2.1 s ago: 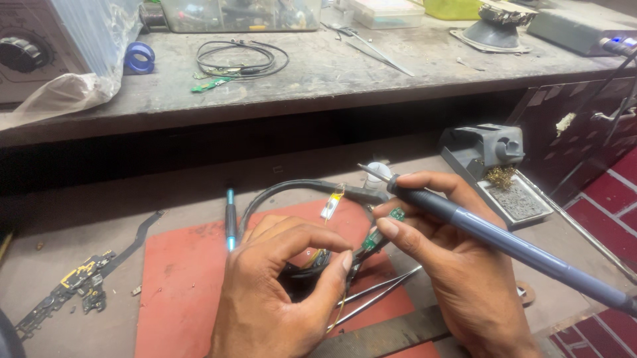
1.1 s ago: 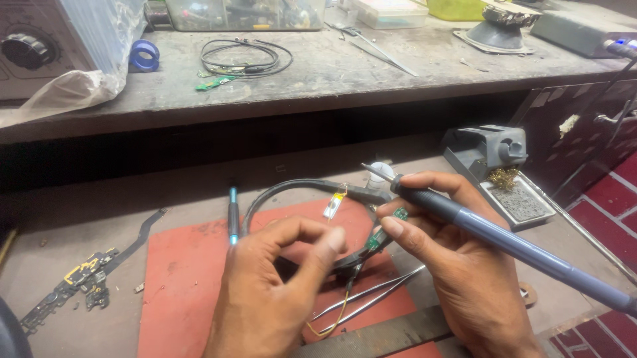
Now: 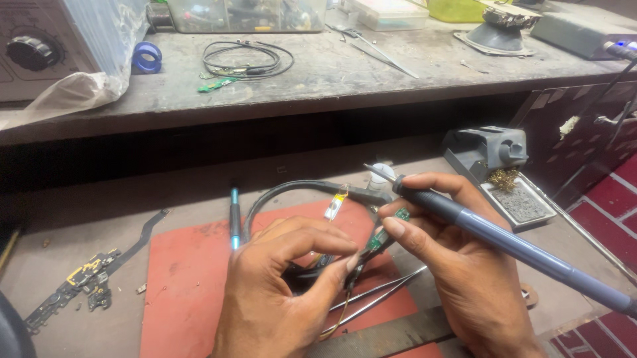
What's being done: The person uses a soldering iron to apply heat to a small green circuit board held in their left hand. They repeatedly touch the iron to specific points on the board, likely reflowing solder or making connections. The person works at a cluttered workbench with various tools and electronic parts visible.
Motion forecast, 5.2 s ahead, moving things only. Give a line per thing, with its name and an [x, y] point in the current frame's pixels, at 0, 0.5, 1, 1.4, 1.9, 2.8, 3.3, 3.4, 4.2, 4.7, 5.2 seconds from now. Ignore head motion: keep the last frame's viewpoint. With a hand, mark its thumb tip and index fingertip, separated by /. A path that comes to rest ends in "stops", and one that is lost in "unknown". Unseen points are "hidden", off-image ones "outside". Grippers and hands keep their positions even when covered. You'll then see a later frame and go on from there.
blue soldering iron: [502, 239] [502, 240] [502, 243] [501, 244] [502, 246] [501, 245] [500, 244] [500, 245] [496, 247] [497, 245] [487, 250]
small green circuit board: [384, 232] [384, 230] [384, 233] [381, 234] [383, 232] [382, 234] [381, 236] [381, 236] [380, 239] [379, 242] [372, 246]
left hand: [349, 265]/[351, 250] [349, 273]/[356, 262] [347, 272]/[359, 253] [354, 260]/[355, 250] [361, 271]/[351, 241] [360, 267]/[360, 258] [359, 266]/[359, 263] [360, 268]/[360, 264] [359, 274]/[359, 266] [357, 267]/[359, 264] [353, 264]/[352, 263]
right hand: [394, 227]/[406, 187] [393, 227]/[406, 186] [392, 228]/[403, 188] [388, 232]/[402, 188] [391, 228]/[402, 188] [390, 229]/[402, 188] [387, 233]/[400, 188] [387, 233]/[400, 187] [384, 239]/[398, 191] [388, 240]/[401, 190] [381, 253]/[387, 201]

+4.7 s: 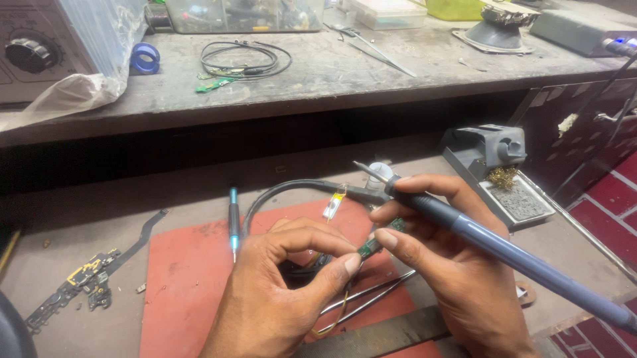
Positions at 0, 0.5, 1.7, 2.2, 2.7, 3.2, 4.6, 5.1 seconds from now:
blue soldering iron: [494, 244] [484, 248] [484, 247] [510, 223] [508, 219] [499, 206] [486, 217] [481, 221]
small green circuit board: [376, 241] [369, 245] [367, 244] [361, 238] stops
left hand: [354, 266]/[356, 263] [350, 263]/[349, 262] [343, 256]/[343, 254] [337, 247]/[342, 253] [340, 249]/[342, 253] [338, 246]/[342, 251] [331, 244]/[336, 247] [331, 247]/[335, 251]
right hand: [385, 239]/[398, 189] [378, 252]/[384, 200] [399, 227]/[398, 200] [475, 202]/[441, 207] [466, 198]/[439, 213] [463, 203]/[442, 198] [427, 219]/[411, 210] [415, 226]/[407, 222]

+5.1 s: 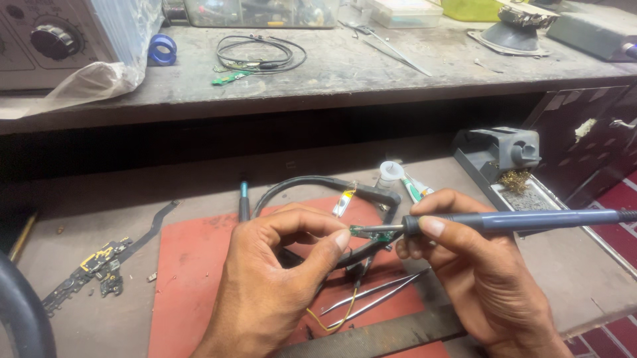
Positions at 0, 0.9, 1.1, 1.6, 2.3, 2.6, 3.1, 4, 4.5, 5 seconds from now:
left hand: [344, 242]/[347, 246] [346, 241]/[351, 247] [345, 240]/[351, 246] [346, 239]/[350, 243] [346, 240]/[352, 243] [347, 243]/[351, 245] [337, 235]/[343, 226] [347, 255]/[345, 250] [349, 244]/[350, 243] [342, 253]/[346, 245]
right hand: [429, 224]/[420, 220] [425, 227]/[415, 220] [427, 229]/[418, 221] [432, 225]/[419, 217] [465, 189]/[426, 181] [406, 233]/[403, 197] [404, 235]/[404, 198] [408, 232]/[407, 195] stops

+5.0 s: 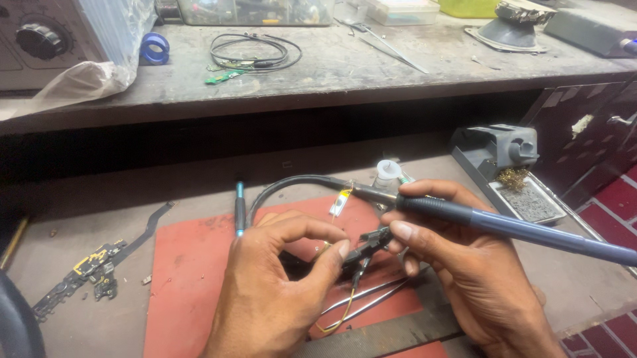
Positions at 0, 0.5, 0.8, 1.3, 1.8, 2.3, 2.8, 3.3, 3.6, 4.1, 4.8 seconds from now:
blue soldering iron: [496, 223] [494, 224] [495, 221] [497, 221] [537, 200] [542, 195] [504, 196] [494, 209] [476, 212] [465, 208] [473, 210]
left hand: [340, 253]/[344, 245] [360, 260]/[355, 251] [349, 261]/[350, 258] [364, 275]/[354, 248] [354, 268]/[350, 263] [353, 266]/[351, 259] [356, 266]/[353, 256] [358, 258]/[353, 249] [357, 258]/[355, 248] [356, 258]/[354, 250] [355, 255]/[351, 243]
right hand: [405, 230]/[406, 196] [404, 230]/[404, 196] [436, 204]/[411, 195] [445, 195]/[409, 191] [519, 175]/[476, 198] [572, 170]/[507, 194] [455, 190]/[437, 184] [431, 199]/[414, 178] [404, 227]/[399, 190] [419, 202]/[390, 190] [392, 241]/[389, 191]

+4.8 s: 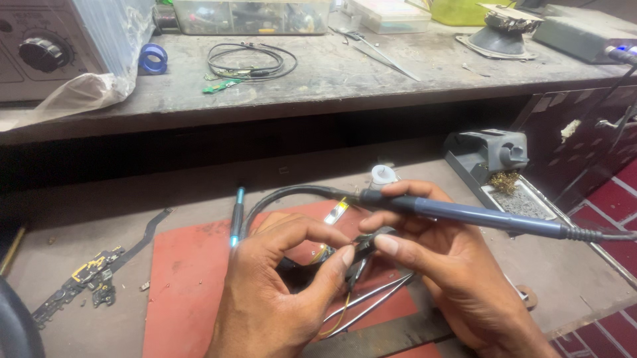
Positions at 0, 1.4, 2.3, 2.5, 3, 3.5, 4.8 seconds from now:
blue soldering iron: [464, 214] [482, 215] [491, 211] [491, 213] [488, 212] [487, 214] [469, 219]
small green circuit board: [370, 243] [367, 244] [376, 232] [374, 237] [373, 238] [370, 240] [382, 254]
left hand: [350, 260]/[346, 247] [351, 270]/[347, 258] [349, 261]/[349, 254] [353, 274]/[355, 262] [345, 266]/[354, 249] [348, 258]/[336, 226] [352, 271]/[316, 240]
right hand: [386, 246]/[383, 196] [392, 245]/[406, 184] [403, 230]/[421, 176] [399, 232]/[418, 176] [399, 233]/[416, 176] [398, 238]/[413, 181] [376, 267]/[387, 187]

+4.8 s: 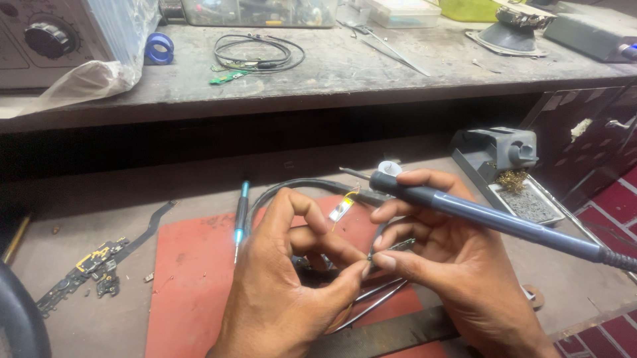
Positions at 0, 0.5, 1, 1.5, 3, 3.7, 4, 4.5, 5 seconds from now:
blue soldering iron: [482, 216] [479, 217] [496, 208] [514, 198] [499, 211] [499, 212] [499, 213] [497, 215] [498, 219]
small green circuit board: [390, 250] [390, 250] [387, 248] [378, 239] stops
left hand: [360, 266]/[324, 234] [364, 267]/[323, 234] [356, 262]/[313, 229] [351, 252]/[304, 218] [351, 250]/[305, 219] [348, 250]/[305, 218] stops
right hand: [384, 262]/[396, 182] [383, 265]/[393, 184] [441, 202]/[422, 172] [511, 190]/[472, 201] [465, 219]/[455, 203] [468, 220]/[459, 203] [469, 221]/[460, 202] [470, 228]/[461, 203] [478, 234]/[465, 204]

